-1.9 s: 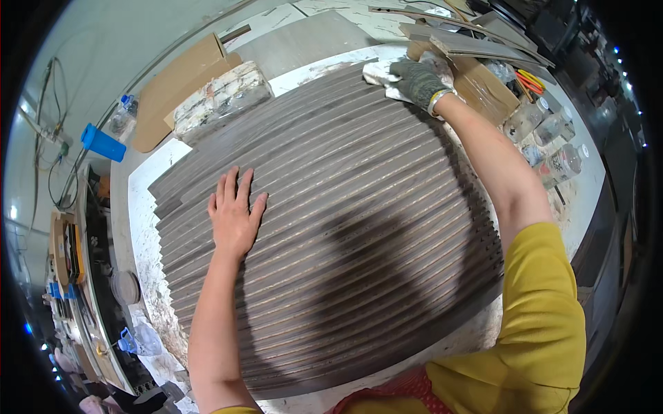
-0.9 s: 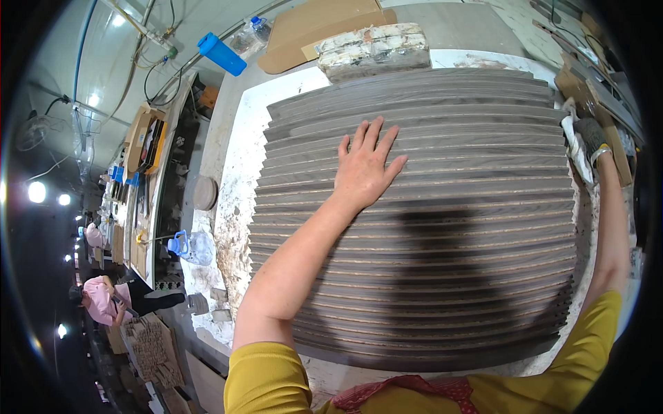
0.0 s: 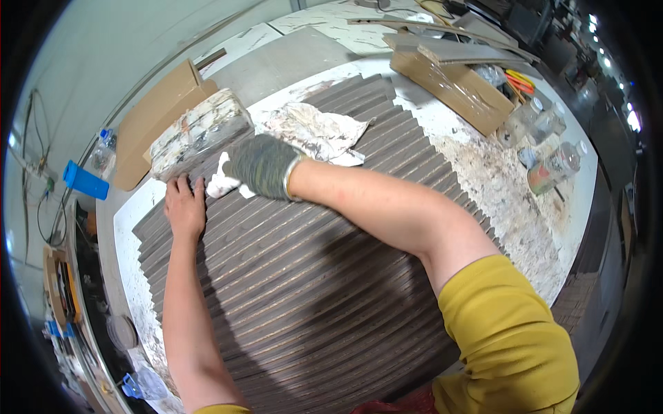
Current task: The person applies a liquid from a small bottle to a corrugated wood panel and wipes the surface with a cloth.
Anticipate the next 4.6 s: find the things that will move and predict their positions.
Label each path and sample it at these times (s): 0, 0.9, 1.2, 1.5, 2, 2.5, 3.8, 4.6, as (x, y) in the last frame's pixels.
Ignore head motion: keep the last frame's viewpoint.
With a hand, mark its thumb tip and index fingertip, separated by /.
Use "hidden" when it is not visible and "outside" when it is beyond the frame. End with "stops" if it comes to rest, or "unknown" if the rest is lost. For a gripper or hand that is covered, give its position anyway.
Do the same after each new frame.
stained white cloth: (302, 137) (414, 96) (474, 157) (445, 129) (485, 144) (498, 181) stops
left hand: (199, 181)/(183, 175) (198, 181)/(181, 175) (193, 210)/(176, 191) (327, 389)/(311, 363) (359, 399)/(333, 382) (362, 392)/(337, 377) (325, 408)/(292, 389) (411, 374)/(399, 363)
right hand: (243, 172)/(237, 166) (407, 100)/(415, 93) (465, 171)/(466, 150) (456, 133)/(447, 112) (495, 150)/(493, 128) (465, 310)/(463, 289) (545, 133)/(552, 125) unknown

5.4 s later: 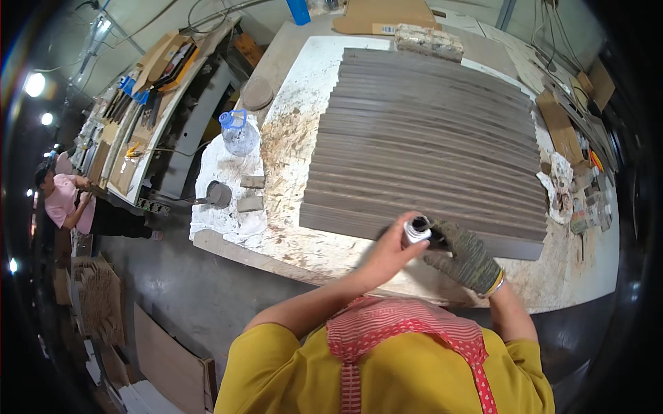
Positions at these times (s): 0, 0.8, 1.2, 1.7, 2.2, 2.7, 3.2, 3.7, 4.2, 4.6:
small white bottle: (416, 230) (362, 220) (356, 219) (350, 203) (341, 190) (336, 187) (335, 185) (334, 186) (333, 182) (327, 168)
flat metal scraper blade: (437, 236) (372, 204) (367, 205) (363, 198) (352, 177) (347, 170) (347, 166) (350, 168) (345, 158) (331, 142)
left hand: (426, 246)/(419, 216) (365, 232)/(364, 202) (358, 229)/(358, 200) (352, 212)/(350, 183) (342, 200)/(338, 170) (339, 198)/(335, 170) (338, 195)/(334, 166) (335, 195)/(334, 169) (335, 192)/(333, 164) (330, 178)/(324, 151)
right hand: (433, 253)/(439, 217) (392, 198)/(393, 192) (388, 198)/(389, 194) (380, 196)/(384, 188) (371, 167)/(377, 166) (358, 159)/(364, 159) (357, 152)/(364, 149) (362, 153)/(368, 156) (354, 141)/(358, 145) (342, 121)/(343, 124)

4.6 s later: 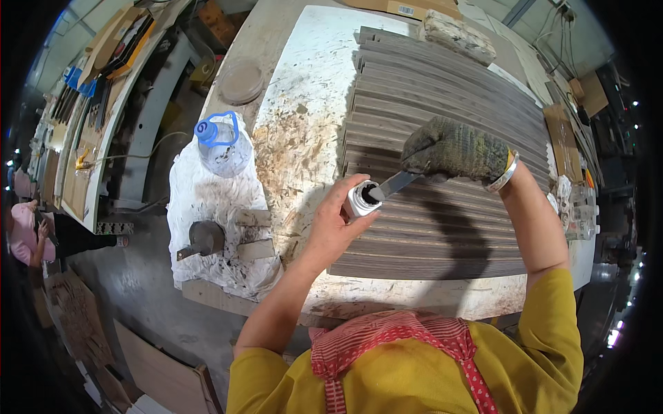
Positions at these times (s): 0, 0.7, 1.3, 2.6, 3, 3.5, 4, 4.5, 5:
small white bottle: (364, 199) (324, 203) (326, 204) (327, 205) (327, 205) (327, 206) (326, 206) (310, 199) (315, 179)
flat metal scraper blade: (395, 183) (364, 116) (358, 112) (366, 110) (370, 104) (363, 120) (362, 120) (400, 126) (366, 124)
left hand: (371, 216)/(362, 178) (338, 210)/(320, 185) (340, 212)/(321, 186) (338, 213)/(322, 187) (339, 213)/(322, 188) (337, 214)/(321, 188) (337, 214)/(321, 188) (324, 205)/(308, 183) (329, 186)/(307, 164)
right hand: (417, 158)/(409, 157) (378, 106)/(380, 107) (368, 101)/(365, 99) (382, 115)/(382, 118) (389, 106)/(384, 110) (384, 121)/(378, 110) (383, 122)/(374, 109) (417, 132)/(413, 120) (384, 125)/(378, 116)

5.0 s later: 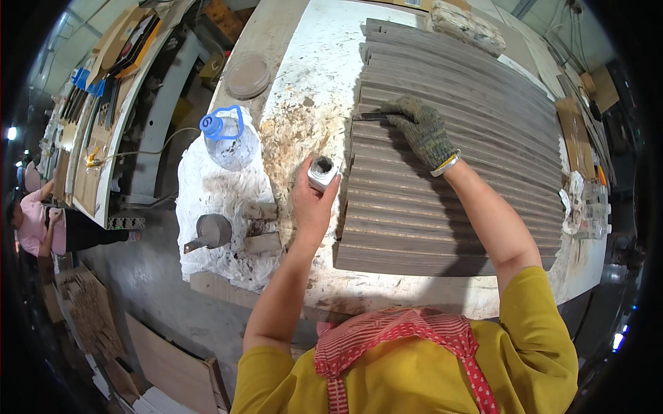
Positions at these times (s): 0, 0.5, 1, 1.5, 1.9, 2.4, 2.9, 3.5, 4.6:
small white bottle: (322, 172) (320, 172) (403, 239) (447, 290) (492, 288) (496, 266) (541, 272) (600, 257) (581, 246)
flat metal scraper blade: (373, 115) (395, 114) (465, 271) (489, 337) (535, 312) (555, 294) (569, 278) (609, 262) (590, 247)
left hand: (336, 178)/(314, 156) (334, 181)/(315, 158) (398, 240)/(395, 208) (430, 283)/(442, 256) (476, 284)/(482, 257) (480, 268)/(487, 238) (509, 280)/(523, 235) (504, 292)/(512, 275) (509, 293)/(513, 279)
right hand: (391, 116)/(386, 107) (414, 122)/(408, 114) (466, 235)/(462, 218) (477, 283)/(476, 269) (513, 279)/(513, 266) (510, 271)/(514, 245) (514, 283)/(533, 250) (587, 254)/(592, 250) (577, 245)/(581, 244)

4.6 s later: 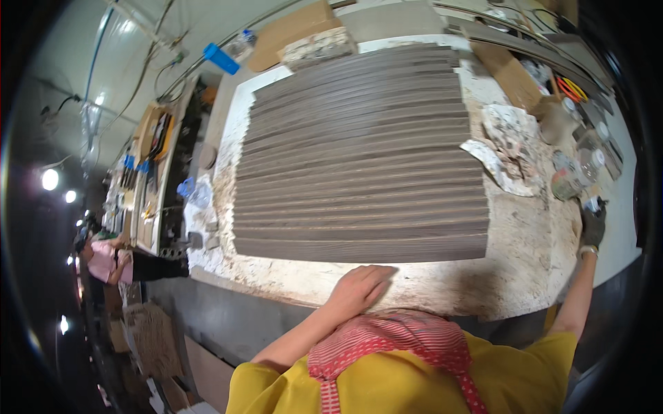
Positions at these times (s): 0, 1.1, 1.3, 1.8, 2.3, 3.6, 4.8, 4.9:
gray sanding block: (212, 242) (211, 244) (214, 245) (252, 227) (296, 96) (249, 111) stops
left hand: (386, 284)/(390, 268) (214, 249)/(211, 241) (221, 252)/(217, 241) (245, 231)/(252, 208) (241, 159)/(238, 151) stops
right hand: (589, 207)/(597, 202) (294, 222)/(292, 209) (269, 237)/(269, 227) (260, 222)/(259, 232) (298, 102)/(307, 86) (255, 110)/(257, 101) (246, 115)/(246, 113) (260, 106)/(263, 103)

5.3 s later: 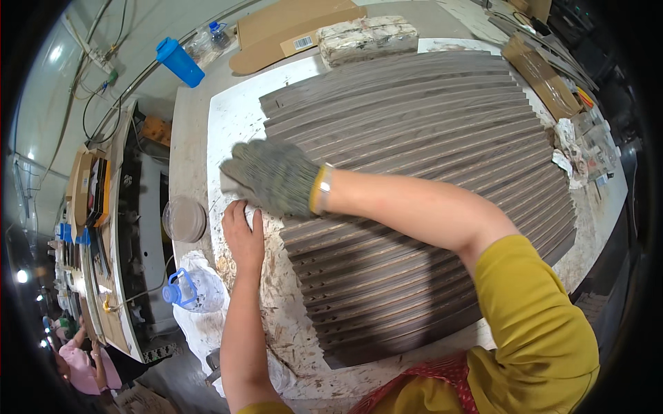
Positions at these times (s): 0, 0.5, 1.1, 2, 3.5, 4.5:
stained white cloth: (569, 153) (569, 153) (569, 153) (569, 153) (560, 151) (562, 292)
gray sanding block: (230, 180) (496, 205) (523, 230) (299, 374) (283, 385) (283, 385)
left hand: (255, 213)/(243, 203) (250, 215)/(248, 213) (261, 216)/(258, 212) (373, 369)/(373, 366) (438, 359)/(439, 354) (592, 299)/(586, 286)
right hand: (244, 192)/(238, 171) (509, 203)/(493, 189) (534, 231)/(524, 217) (305, 371)/(306, 344) (576, 142)/(574, 129) (573, 276)/(543, 263)

